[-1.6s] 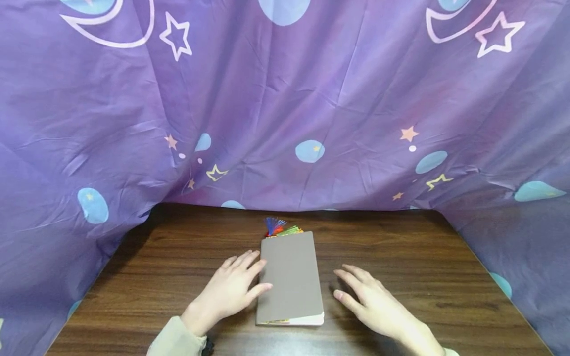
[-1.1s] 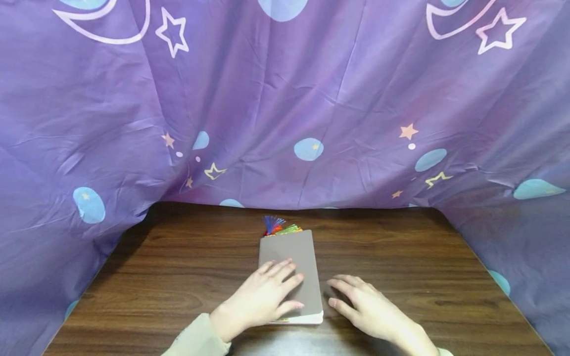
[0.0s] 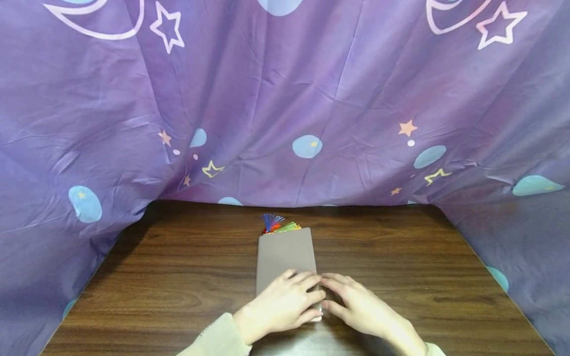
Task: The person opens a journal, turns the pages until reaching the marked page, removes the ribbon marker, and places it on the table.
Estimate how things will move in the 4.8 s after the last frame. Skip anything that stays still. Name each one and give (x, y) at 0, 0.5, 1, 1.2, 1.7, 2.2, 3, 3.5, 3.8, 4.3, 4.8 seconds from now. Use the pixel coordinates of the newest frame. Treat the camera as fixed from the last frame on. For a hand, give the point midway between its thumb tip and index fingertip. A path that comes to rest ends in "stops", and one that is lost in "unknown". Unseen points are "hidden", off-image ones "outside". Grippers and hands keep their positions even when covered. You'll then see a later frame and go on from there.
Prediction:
grey-covered journal: (289, 273) (288, 272) (288, 272) (288, 273) (284, 274) (276, 273) (273, 273) stops
left hand: (330, 300) (325, 292) (311, 281) (301, 280) (272, 277) (262, 271) (260, 249) (257, 238) stops
right hand: (328, 286) (325, 284) (320, 284) (323, 288) (315, 294) (313, 292) (309, 293) (307, 299) (309, 301) (315, 304) (317, 304)

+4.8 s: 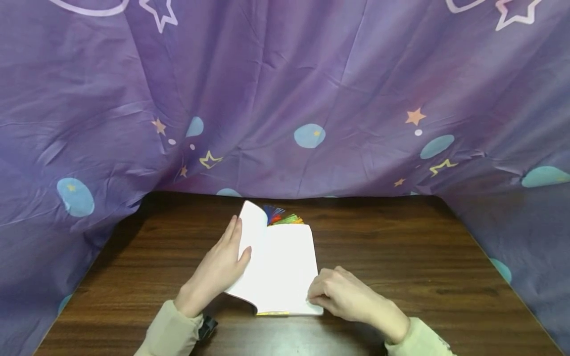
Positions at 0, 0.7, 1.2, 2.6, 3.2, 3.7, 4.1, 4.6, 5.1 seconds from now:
right hand: (320, 299) (295, 277) (286, 246) (254, 263) (255, 269) (275, 251) (297, 239) (298, 246) (294, 251)

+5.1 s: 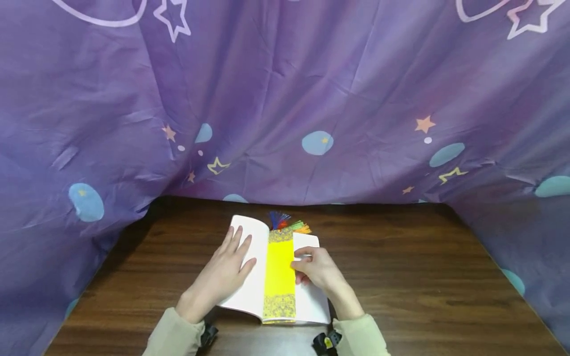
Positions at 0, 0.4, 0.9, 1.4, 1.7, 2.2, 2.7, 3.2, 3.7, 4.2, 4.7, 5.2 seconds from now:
yellow bookmark with red tassel: (281, 274) (280, 275) (280, 274) (287, 266) (293, 261) (311, 253) (330, 247) (350, 246) (362, 256) (361, 268) (363, 276) (360, 271)
right hand: (300, 258) (301, 261) (299, 260) (306, 253) (313, 249) (330, 240) (349, 235) (367, 234) (377, 244) (375, 256) (377, 266) (374, 262)

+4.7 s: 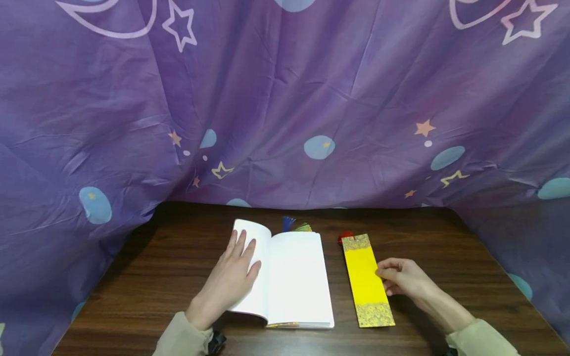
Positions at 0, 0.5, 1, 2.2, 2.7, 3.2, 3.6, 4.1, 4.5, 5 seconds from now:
right hand: (379, 269) (377, 265) (378, 261) (380, 277) (361, 262) (335, 278) (320, 293) (315, 286) (316, 273) (320, 274)

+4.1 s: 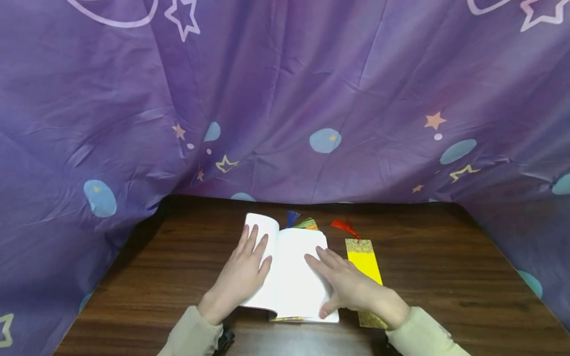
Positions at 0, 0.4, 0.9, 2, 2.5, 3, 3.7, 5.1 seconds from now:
right hand: (319, 282) (321, 269) (325, 270) (317, 259) (294, 255) (279, 262) (269, 281) (301, 248)

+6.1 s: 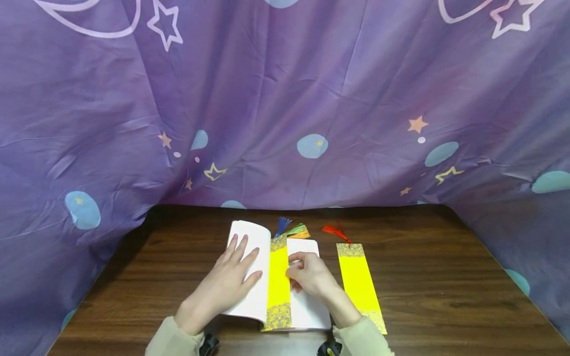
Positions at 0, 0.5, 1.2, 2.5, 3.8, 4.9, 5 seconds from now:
yellow bookmark with blue tassel: (279, 281) (287, 270) (310, 255) (392, 244) (392, 283) stops
right hand: (295, 264) (306, 258) (329, 242) (408, 233) (405, 272) (370, 258) (364, 258)

